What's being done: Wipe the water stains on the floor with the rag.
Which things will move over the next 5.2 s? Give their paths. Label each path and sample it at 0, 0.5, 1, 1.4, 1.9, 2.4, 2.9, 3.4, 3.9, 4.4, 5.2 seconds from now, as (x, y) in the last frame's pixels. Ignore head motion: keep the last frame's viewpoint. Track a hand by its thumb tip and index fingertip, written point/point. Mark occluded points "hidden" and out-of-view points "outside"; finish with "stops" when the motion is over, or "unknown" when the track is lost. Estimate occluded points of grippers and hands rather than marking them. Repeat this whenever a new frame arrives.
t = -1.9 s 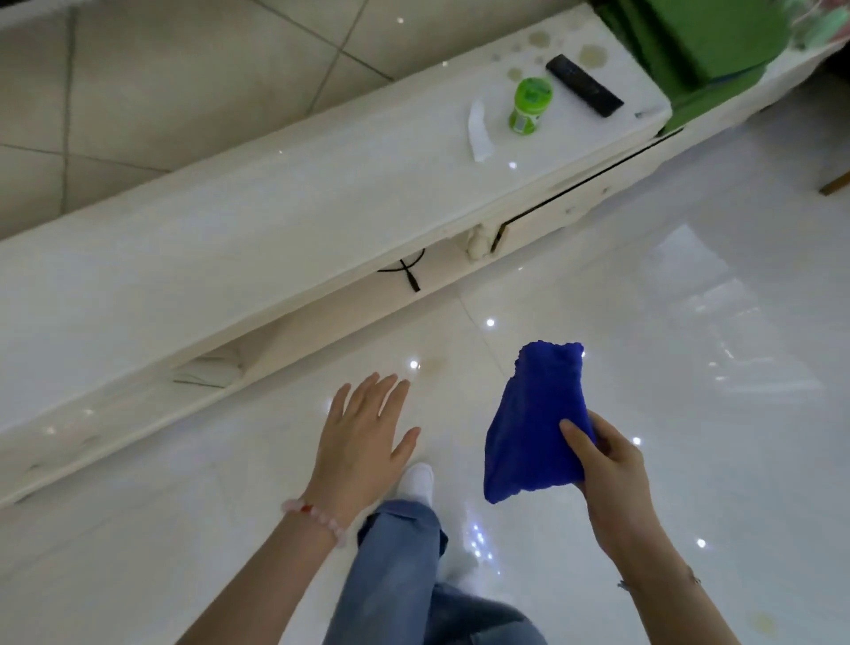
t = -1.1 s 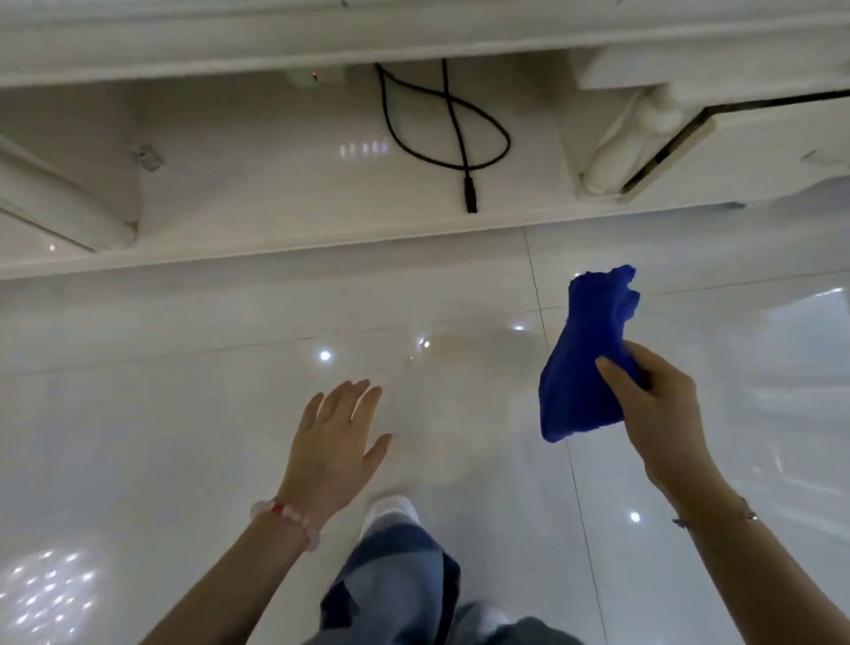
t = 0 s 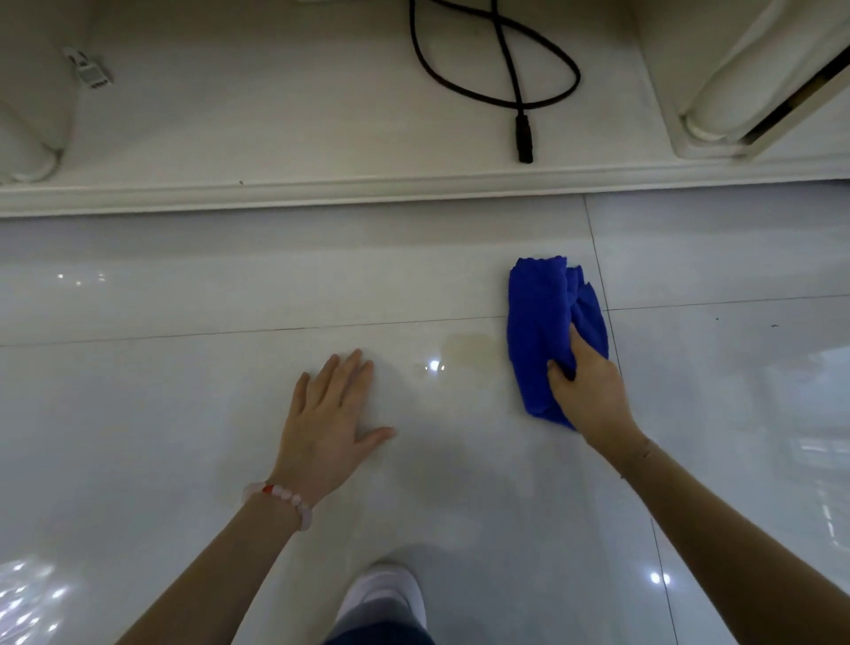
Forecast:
blue rag: (552, 335) (517, 347) (506, 353) (435, 354) (420, 345) (506, 334) (539, 353) (474, 380) (549, 383) hidden hidden
left hand: (391, 425)/(363, 374) (397, 432)/(366, 372) (395, 431)/(359, 357) (387, 438)/(348, 362) (385, 442)/(326, 359) (381, 440)/(337, 364) (382, 444)/(340, 376) (384, 445)/(341, 369) (375, 439)/(352, 379) unknown
right hand: (550, 356)/(557, 322) (506, 366)/(524, 325) (496, 374)/(513, 333) (428, 382)/(434, 342) (410, 370)/(419, 333) (487, 356)/(506, 325) (524, 372)/(540, 344) (478, 397)/(486, 362) (556, 382)/(559, 367) unknown

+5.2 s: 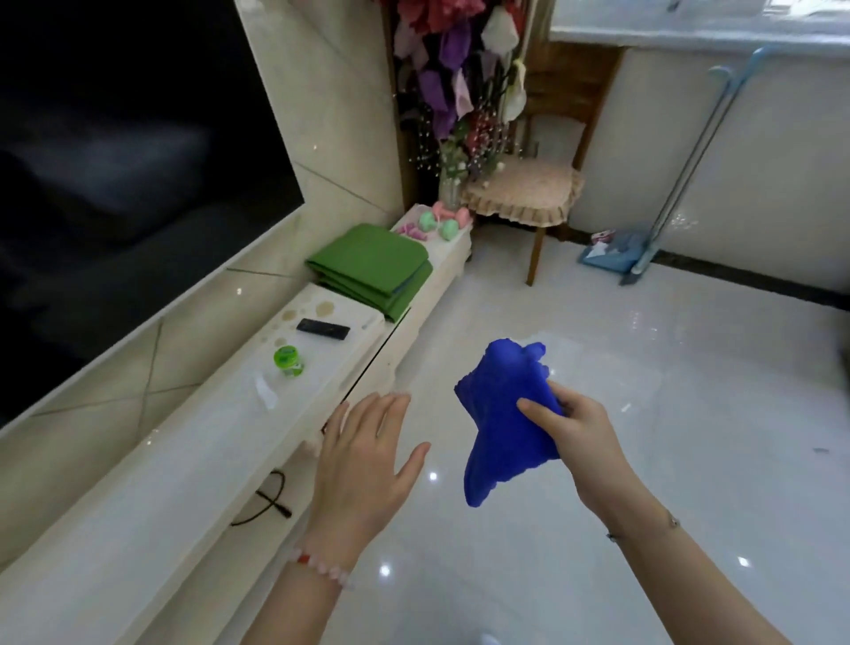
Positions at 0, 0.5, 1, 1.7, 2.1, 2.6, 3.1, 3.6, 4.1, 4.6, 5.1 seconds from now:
blue rag: (509, 416) (844, 468) outside outside outside outside outside outside outside (712, 637) outside
left hand: (421, 442)/(403, 402) (729, 418)/(711, 373) outside outside outside (825, 552)/(834, 555) (684, 572)/(698, 572) (664, 571)/(690, 574) (667, 565)/(687, 565) stops
right hand: (522, 404)/(513, 403) outside outside outside outside outside outside outside outside (697, 620)/(716, 633) (718, 632)/outside

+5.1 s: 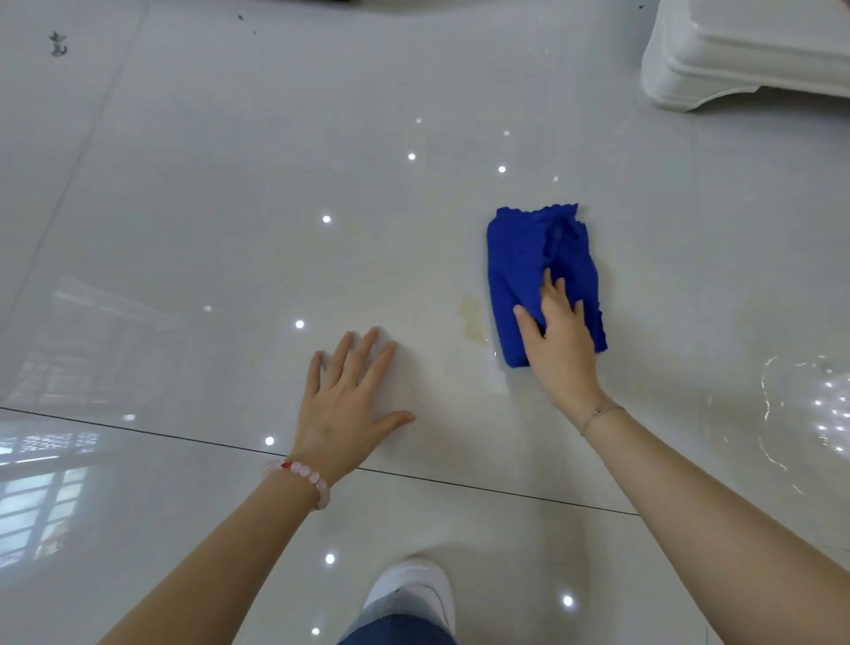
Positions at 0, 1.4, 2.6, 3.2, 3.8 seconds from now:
blue rag: (543, 281) (468, 329) outside outside outside
left hand: (408, 407)/(385, 345) (413, 410)/(379, 346) (625, 421)/(602, 341) (687, 462)/(666, 404) (636, 459)/(621, 411)
right hand: (520, 304)/(530, 270) (466, 361)/(459, 327) outside outside outside

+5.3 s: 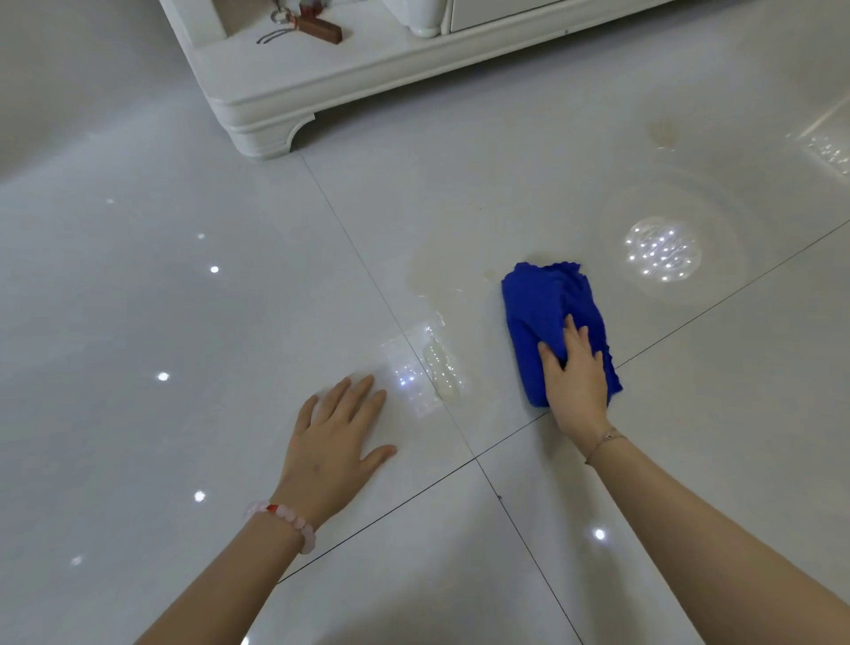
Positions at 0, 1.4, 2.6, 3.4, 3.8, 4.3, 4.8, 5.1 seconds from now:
blue rag: (558, 330) (434, 242) (463, 345) (467, 346) (509, 340) (498, 350) (442, 395) (509, 352)
left hand: (389, 441)/(376, 399) (374, 394)/(352, 352) (377, 420)/(354, 365) (383, 448)/(356, 391) (380, 457)/(355, 403) (364, 472)/(340, 419) (361, 483)/(339, 433) (359, 483)/(338, 438)
right hand: (548, 339)/(567, 313) (436, 255)/(440, 228) (482, 364)/(464, 329) (466, 367)/(471, 331) (506, 356)/(521, 326) (504, 372)/(509, 333) (459, 425)/(444, 383) (521, 361)/(516, 369)

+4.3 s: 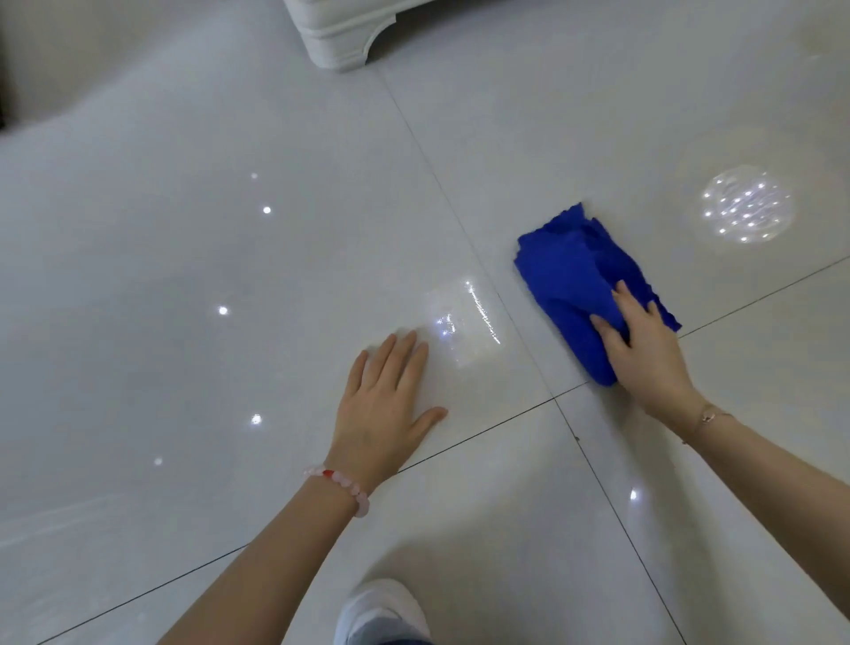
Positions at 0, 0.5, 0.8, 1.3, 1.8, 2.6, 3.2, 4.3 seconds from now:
blue rag: (588, 289) (523, 332) (603, 291) outside hidden hidden hidden hidden
left hand: (440, 401)/(415, 348) (436, 411)/(412, 362) (435, 411)/(412, 368) (571, 267)/(451, 234) unknown
right hand: (594, 312)/(602, 271) (540, 363)/(527, 320) (616, 301)/(608, 310) outside unknown

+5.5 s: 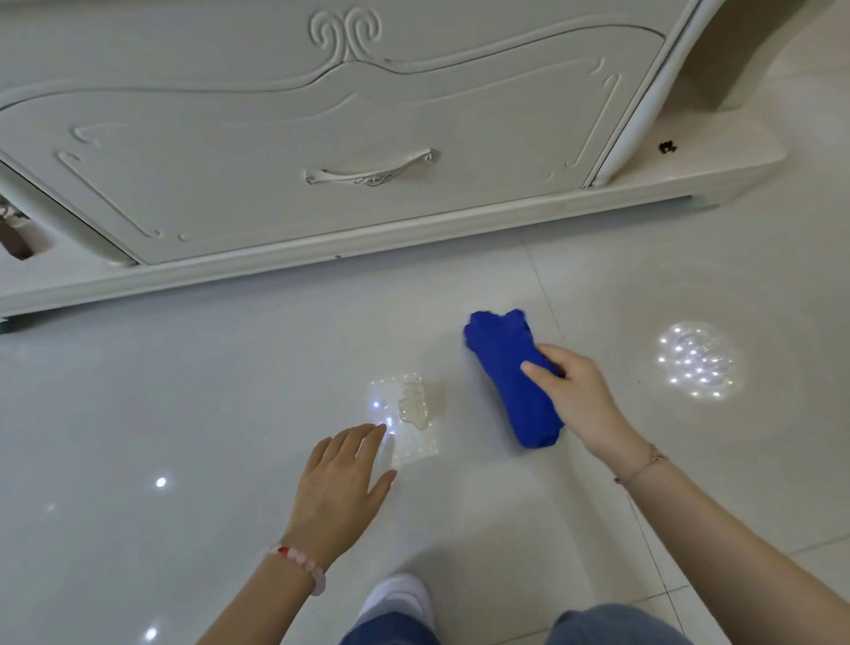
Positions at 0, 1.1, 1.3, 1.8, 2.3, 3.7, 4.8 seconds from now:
blue rag: (515, 375) (460, 366) (473, 378) (426, 383) (401, 412) (516, 376) hidden
left hand: (390, 471)/(379, 437) (393, 448)/(370, 412) (387, 451)/(366, 413) (364, 459)/(336, 422) (366, 468)/(337, 428) (393, 459)/(376, 421) unknown
right hand: (524, 362)/(516, 364) (454, 387)/(452, 364) (474, 398)/(467, 368) (432, 402)/(423, 384) (413, 432)/(399, 418) (525, 388)/(523, 377) unknown

